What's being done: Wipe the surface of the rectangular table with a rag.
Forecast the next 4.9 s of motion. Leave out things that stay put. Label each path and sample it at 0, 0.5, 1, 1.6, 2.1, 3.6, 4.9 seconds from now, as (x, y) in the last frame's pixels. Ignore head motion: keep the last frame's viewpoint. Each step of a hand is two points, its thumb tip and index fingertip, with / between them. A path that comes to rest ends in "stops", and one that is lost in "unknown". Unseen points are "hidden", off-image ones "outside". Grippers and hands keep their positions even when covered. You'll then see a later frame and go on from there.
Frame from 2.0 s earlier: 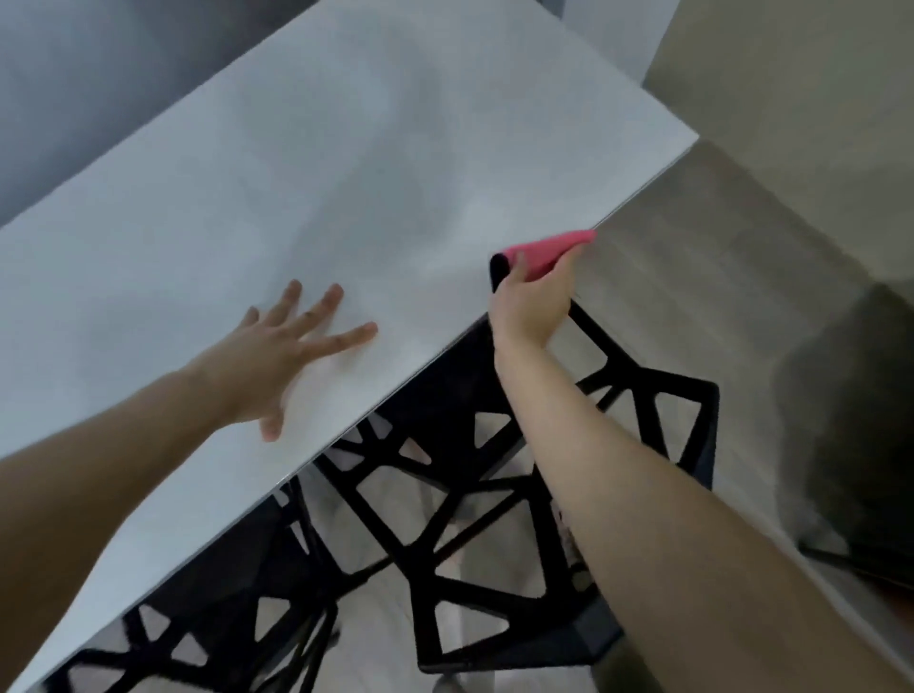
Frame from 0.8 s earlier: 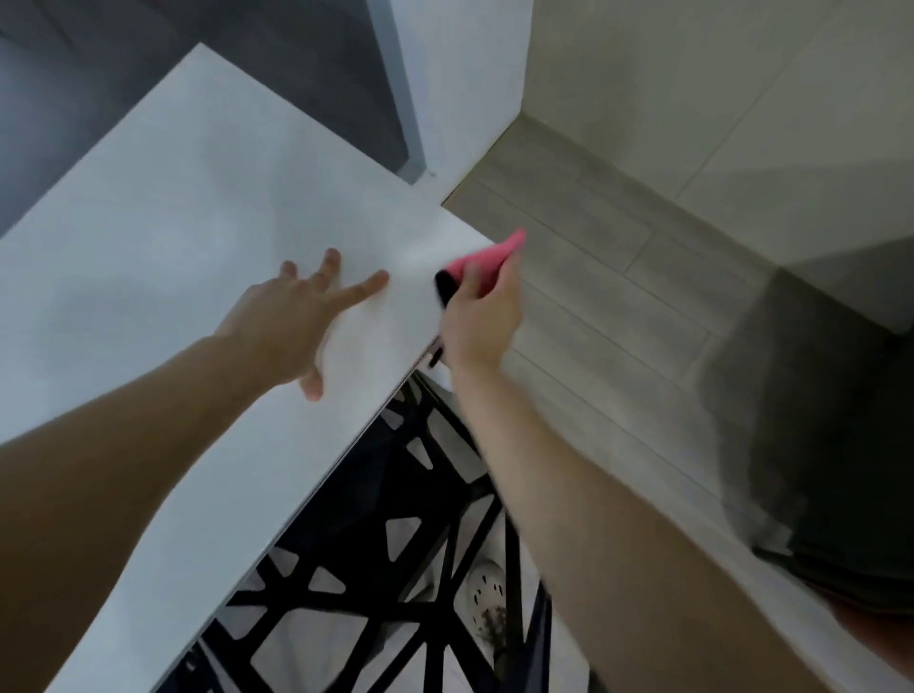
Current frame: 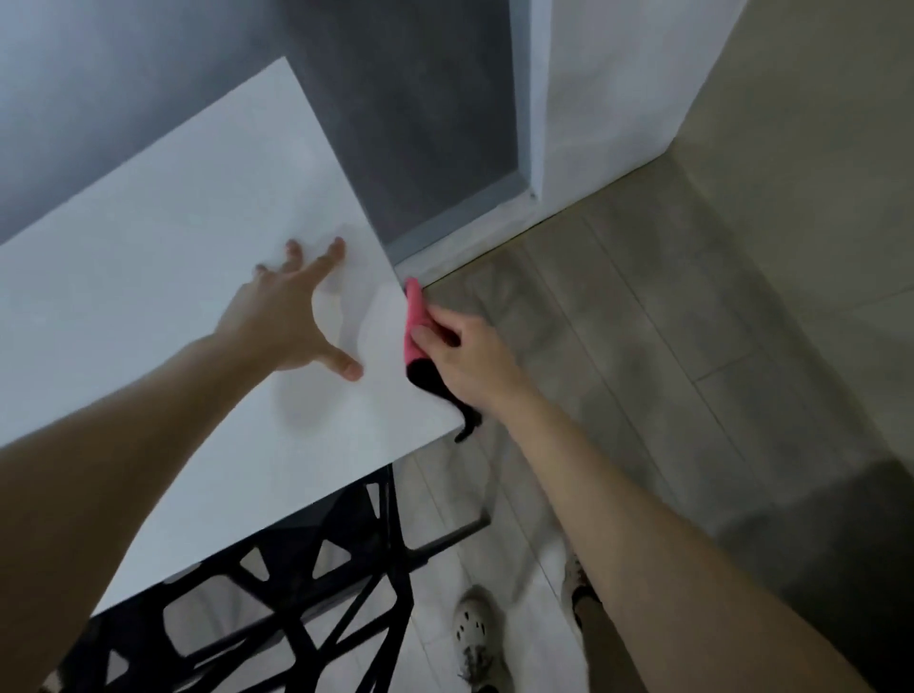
pink rag with black trim: (423, 346) (372, 251) (339, 183) (334, 177) (307, 131) (237, 41) (61, 104)
left hand: (380, 383)/(346, 231) (377, 379)/(341, 222) (350, 325)/(325, 217) (307, 257)/(259, 125) (305, 261)/(253, 123) (306, 263)/(251, 137) (25, 166)/(26, 154)
right hand: (416, 322)/(417, 290) (365, 250)/(372, 197) (329, 189)/(333, 131) (323, 193)/(323, 122) (297, 136)/(300, 84) (207, 12)/(229, 11) (46, 44)/(72, 26)

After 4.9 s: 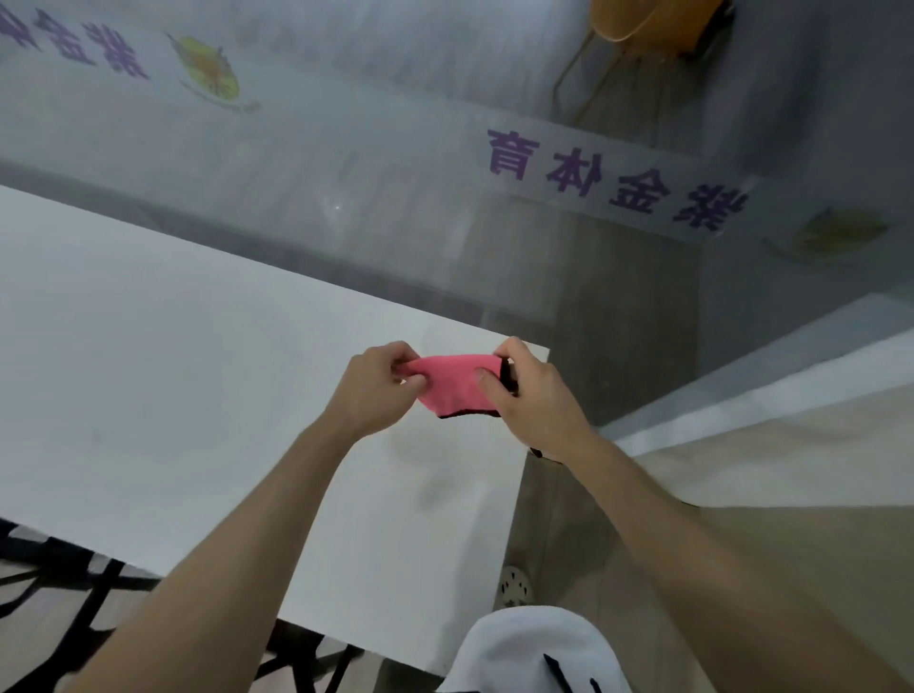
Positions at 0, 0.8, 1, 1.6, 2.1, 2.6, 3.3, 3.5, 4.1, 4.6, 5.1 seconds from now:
pink rag with black trim: (460, 386) (522, 311) (508, 340) (512, 341) (524, 346) (475, 329) (312, 279) (379, 299) (277, 267) (330, 283) (453, 318)
left hand: (413, 382)/(420, 381) (437, 442)/(445, 381) (412, 435)/(409, 343) (401, 437)/(402, 345) (401, 437)/(401, 346) (406, 433)/(404, 348) (260, 339)/(246, 314) (259, 340)/(245, 317) (253, 341)/(244, 315) (251, 338)/(243, 315) (261, 338)/(245, 314)
right hand: (483, 370)/(500, 373) (544, 327)/(535, 307) (526, 361)/(507, 336) (520, 363)/(511, 335) (532, 363)/(524, 342) (477, 345)/(469, 323) (308, 286)/(301, 265) (384, 321)/(377, 294) (275, 273)/(269, 258) (330, 298)/(322, 277) (450, 340)/(445, 319)

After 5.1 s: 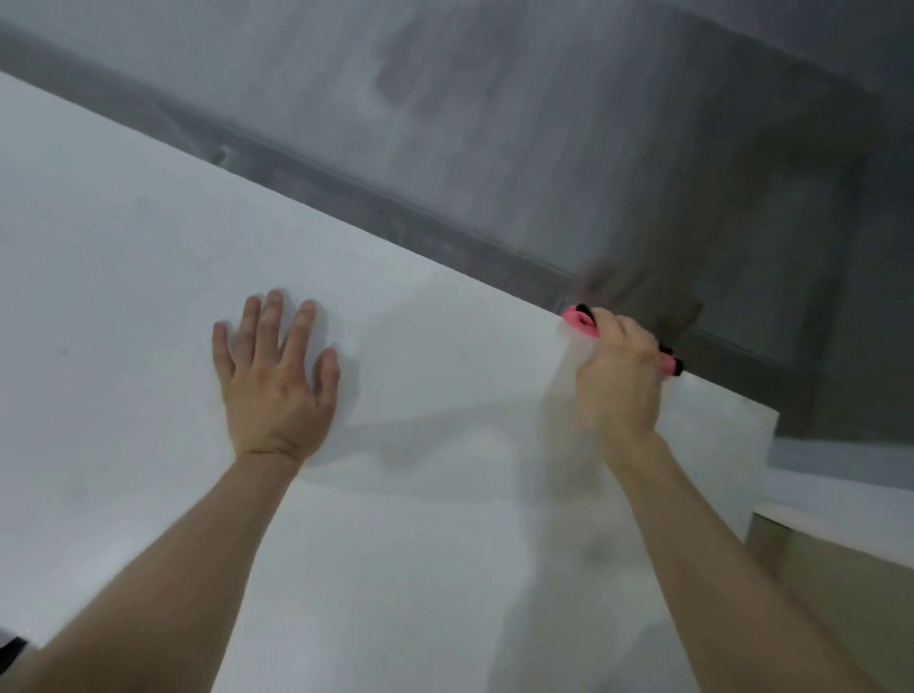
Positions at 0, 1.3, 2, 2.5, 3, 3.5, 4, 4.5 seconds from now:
pink rag with black trim: (618, 337) (425, 249) (213, 170) (123, 134) (114, 130) (149, 144) (129, 136) (232, 249)
left hand: (323, 345)/(297, 301) (249, 322)/(233, 287) (169, 289)/(122, 252) (169, 291)/(127, 254) (173, 293)/(128, 256) (175, 294)/(131, 257) (175, 292)/(133, 255) (160, 291)/(132, 270)
right hand: (612, 373)/(600, 333) (446, 286)/(425, 233) (196, 169)/(218, 172) (136, 136)/(130, 139) (155, 146)/(116, 108) (202, 162)/(140, 110) (195, 159)/(129, 111) (310, 276)/(238, 229)

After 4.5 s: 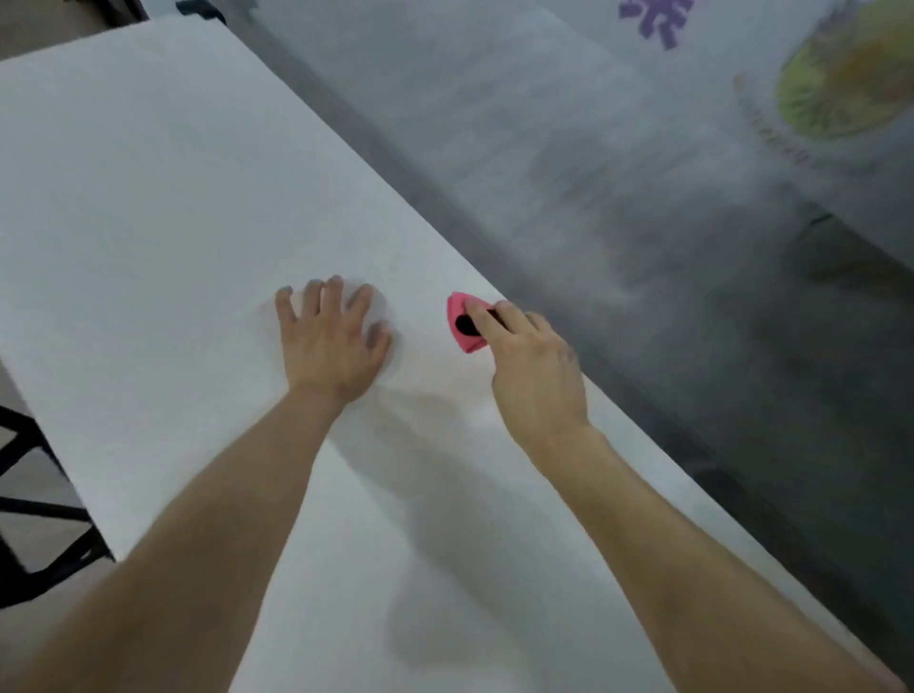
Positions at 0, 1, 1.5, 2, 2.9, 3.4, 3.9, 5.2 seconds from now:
pink rag with black trim: (473, 321) outside outside outside outside (61, 66) (250, 60) (355, 160)
left hand: (376, 322)/(359, 298) outside outside outside outside (3, 18)/(61, 22) (99, 86)/(188, 51) (126, 46)/(183, 53)
right hand: (521, 366)/(485, 309) outside outside outside outside (41, 81)/(77, 70) (227, 49)/(248, 65) (338, 158)/(350, 162)

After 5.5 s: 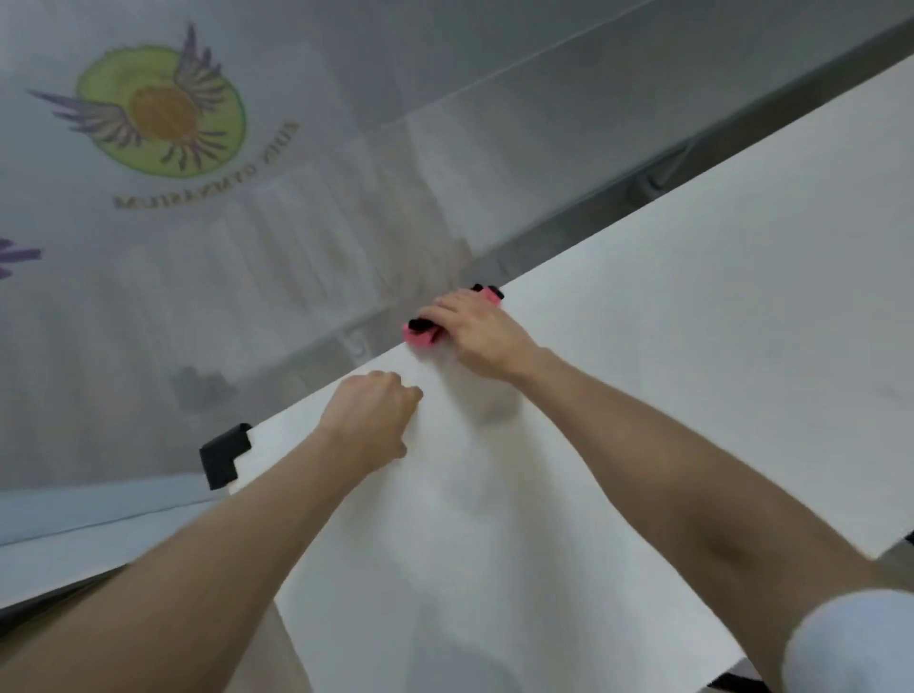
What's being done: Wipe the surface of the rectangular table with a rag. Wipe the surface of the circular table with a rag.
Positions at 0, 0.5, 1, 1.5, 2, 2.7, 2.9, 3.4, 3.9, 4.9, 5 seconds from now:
pink rag with black trim: (451, 316) (559, 252) (599, 231) (579, 244) (526, 274) (461, 494) (552, 628) outside outside outside outside
left hand: (408, 442)/(409, 401) (488, 404)/(555, 313) (498, 401)/(564, 311) (497, 401)/(564, 310) (431, 432)/(442, 381) (336, 632)/(339, 570) outside/(364, 634) outside outside outside outside
right hand: (453, 336)/(430, 326) (547, 270)/(533, 263) (589, 246)/(575, 241) (561, 267)/(544, 258) (497, 297)/(490, 292) (480, 490)/(483, 502) (605, 669)/(558, 613) outside outside outside outside

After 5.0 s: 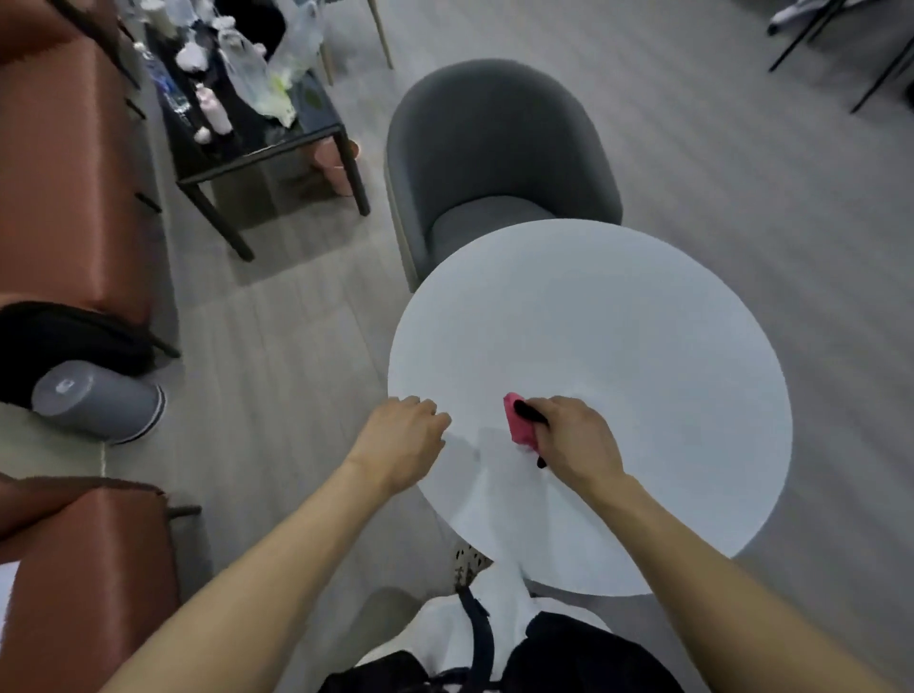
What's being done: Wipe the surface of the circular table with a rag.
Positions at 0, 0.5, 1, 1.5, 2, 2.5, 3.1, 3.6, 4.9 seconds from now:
pink rag with black trim: (524, 423) (540, 384) (489, 370) (363, 357) (443, 382) (437, 384) (508, 445) (521, 369) (506, 301)
left hand: (436, 441)/(429, 435) (542, 379)/(536, 386) (489, 345)/(502, 349) (382, 322)/(399, 319) (429, 305)/(452, 304) (496, 304)/(514, 288) (494, 298)/(511, 283) (489, 291)/(512, 281) (479, 288)/(489, 264)
right hand: (540, 420)/(524, 427) (540, 395)/(549, 384) (495, 388)/(505, 401) (357, 372)/(382, 380) (429, 374)/(453, 401) (458, 359)/(495, 383) (506, 422)/(555, 437) (515, 354)/(551, 345) (486, 306)/(490, 276)

